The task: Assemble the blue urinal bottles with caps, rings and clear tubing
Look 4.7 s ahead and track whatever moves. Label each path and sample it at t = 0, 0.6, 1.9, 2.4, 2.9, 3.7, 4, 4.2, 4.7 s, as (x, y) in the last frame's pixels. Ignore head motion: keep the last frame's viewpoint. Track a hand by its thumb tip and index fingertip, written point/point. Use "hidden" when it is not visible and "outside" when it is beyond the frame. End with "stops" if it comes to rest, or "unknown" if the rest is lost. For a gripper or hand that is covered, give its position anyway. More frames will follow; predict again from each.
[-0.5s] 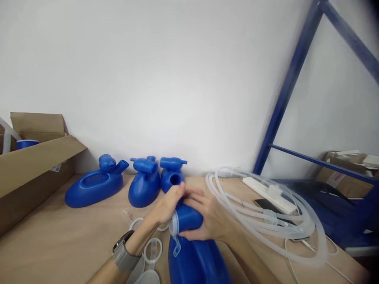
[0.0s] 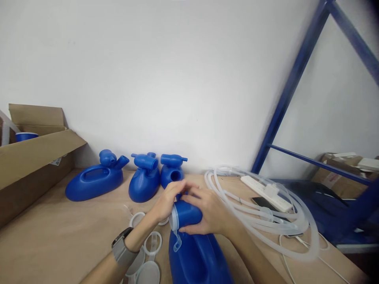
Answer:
blue urinal bottle with funnel cup: (197, 252) (201, 248) (203, 250) (205, 250) (205, 252) (206, 247) (204, 248) (204, 247) (199, 243)
translucent white cap with strap: (174, 220) (189, 192) (188, 192) (191, 188) (186, 190) (191, 191) (189, 191) (189, 192) (188, 186)
left hand: (186, 178)/(196, 187) (183, 213)/(201, 192) (188, 207)/(203, 201) (187, 212)/(196, 208) (189, 210)/(184, 213) (187, 217)/(193, 213) (190, 216)/(199, 209) (192, 216)/(197, 212) (191, 207)/(192, 210)
right hand: (180, 232)/(178, 199) (191, 204)/(193, 181) (197, 204)/(195, 182) (197, 204)/(196, 182) (194, 211)/(192, 185) (197, 205)/(197, 183) (196, 205)/(195, 183) (196, 206)/(196, 184) (195, 200)/(196, 181)

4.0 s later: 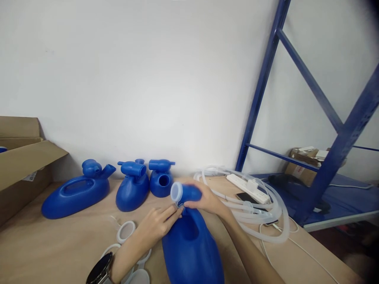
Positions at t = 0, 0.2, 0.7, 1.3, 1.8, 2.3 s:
blue urinal bottle with funnel cup: (191, 245) (192, 244) (187, 241) (186, 242) (178, 242) (170, 250)
translucent white cap with strap: (176, 192) (176, 193) (175, 189) (174, 189) (172, 189) (162, 198)
left hand: (178, 216)/(185, 208) (179, 216)/(184, 212) (179, 207)/(180, 211) (181, 208)/(175, 209) (176, 201)/(169, 192) (171, 212)/(168, 192)
right hand: (183, 205)/(182, 184) (183, 206)/(183, 185) (182, 200)/(182, 183) (180, 201)/(181, 183) (179, 200)/(180, 183) (176, 214)/(174, 191)

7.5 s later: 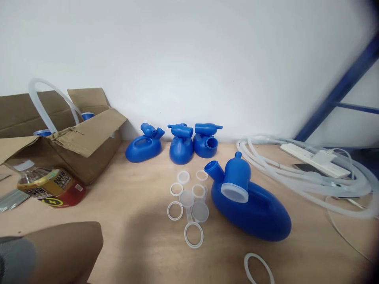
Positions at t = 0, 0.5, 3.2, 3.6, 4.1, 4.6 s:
blue urinal bottle with funnel cup: (250, 205) (250, 205) (250, 205) (250, 205) (242, 190) (243, 192)
clear tubing with connector cap: (305, 175) (305, 175) (263, 148) (217, 141) (211, 142) (209, 142)

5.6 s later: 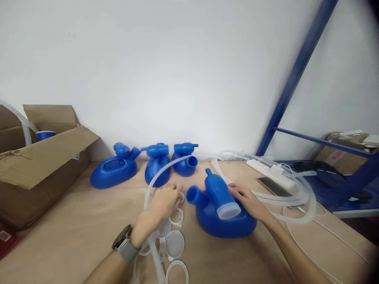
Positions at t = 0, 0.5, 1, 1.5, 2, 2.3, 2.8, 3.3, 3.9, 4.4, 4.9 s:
blue urinal bottle with funnel cup: (224, 211) (225, 211) (225, 211) (227, 221) (225, 223) (224, 221) (225, 220) (226, 220) (229, 222) (227, 230) (230, 228)
translucent white cap with strap: (229, 211) (228, 211) (226, 210) (231, 227) (233, 236) (231, 227) (231, 224) (228, 222) (225, 223) (225, 236) (226, 233)
clear tubing with connector cap: (175, 162) (175, 162) (175, 162) (175, 162) (175, 162) (175, 162) (174, 162) (171, 159) (177, 156) (180, 155) (180, 155)
small white ring: (179, 197) (177, 181) (193, 191) hidden hidden hidden (188, 206) (187, 204) (192, 200) hidden hidden
left hand: (175, 196)/(179, 194) (181, 183)/(180, 183) (201, 195)/(190, 197) (201, 222)/(206, 215) (184, 281)/(186, 242) (212, 258)/(206, 234) (158, 245)/(168, 225) (152, 201)/(158, 192) (190, 194)/(191, 185) (189, 222)/(197, 198) (190, 218)/(196, 200)
right hand: (226, 186)/(228, 200) (227, 186)/(229, 201) (226, 186)/(226, 199) (223, 193)/(220, 204) (219, 193)/(222, 210) (219, 194)/(222, 209) (225, 192)/(226, 207) (225, 192)/(222, 204) (226, 192)/(223, 205) (223, 196)/(221, 210) (223, 195)/(223, 210)

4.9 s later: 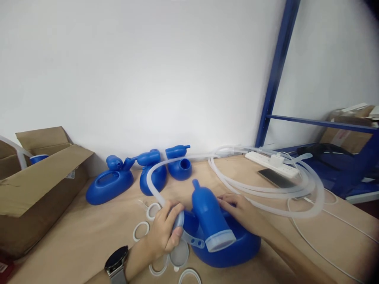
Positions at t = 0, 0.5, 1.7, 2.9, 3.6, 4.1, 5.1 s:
blue urinal bottle with funnel cup: (224, 234) (225, 232) (229, 220) stops
translucent white cap with strap: (220, 241) (208, 225) (215, 211) (221, 217) stops
left hand: (177, 229)/(185, 208) (182, 188)/(187, 194) (193, 196)/(191, 178) (199, 198)/(201, 197) (201, 197)/(201, 201) (201, 193)/(202, 191) (201, 197)/(200, 203)
right hand: (214, 198)/(218, 213) (219, 196)/(222, 211) (222, 187)/(231, 206) (222, 189)/(232, 206) (222, 190)/(229, 205) (222, 190)/(228, 204) (223, 189)/(229, 198)

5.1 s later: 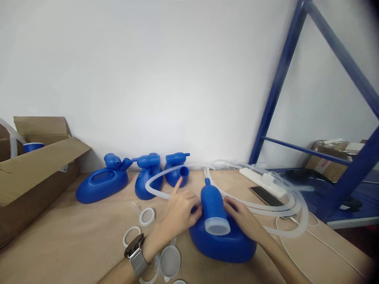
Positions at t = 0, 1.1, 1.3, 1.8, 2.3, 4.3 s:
blue urinal bottle with funnel cup: (222, 233) (220, 233) (219, 232) (221, 218) (203, 222) (182, 221)
translucent white cap with strap: (217, 226) (217, 227) (215, 226) (213, 205) (196, 214) (179, 218)
clear tubing with connector cap: (170, 170) (169, 171) (169, 171) (167, 168) (167, 168) (108, 162)
translucent round lid with ring: (170, 261) (170, 261) (170, 261) (172, 267) (156, 246) (123, 268)
left hand: (198, 205)/(197, 211) (195, 210)/(194, 210) (196, 213)/(196, 206) outside/(190, 254) (151, 261)/(163, 248) (88, 176)/(102, 179)
right hand: (219, 199)/(223, 209) (221, 200)/(231, 211) (220, 200)/(230, 210) (222, 192)/(232, 205) (207, 195)/(206, 201) (185, 192)/(191, 202)

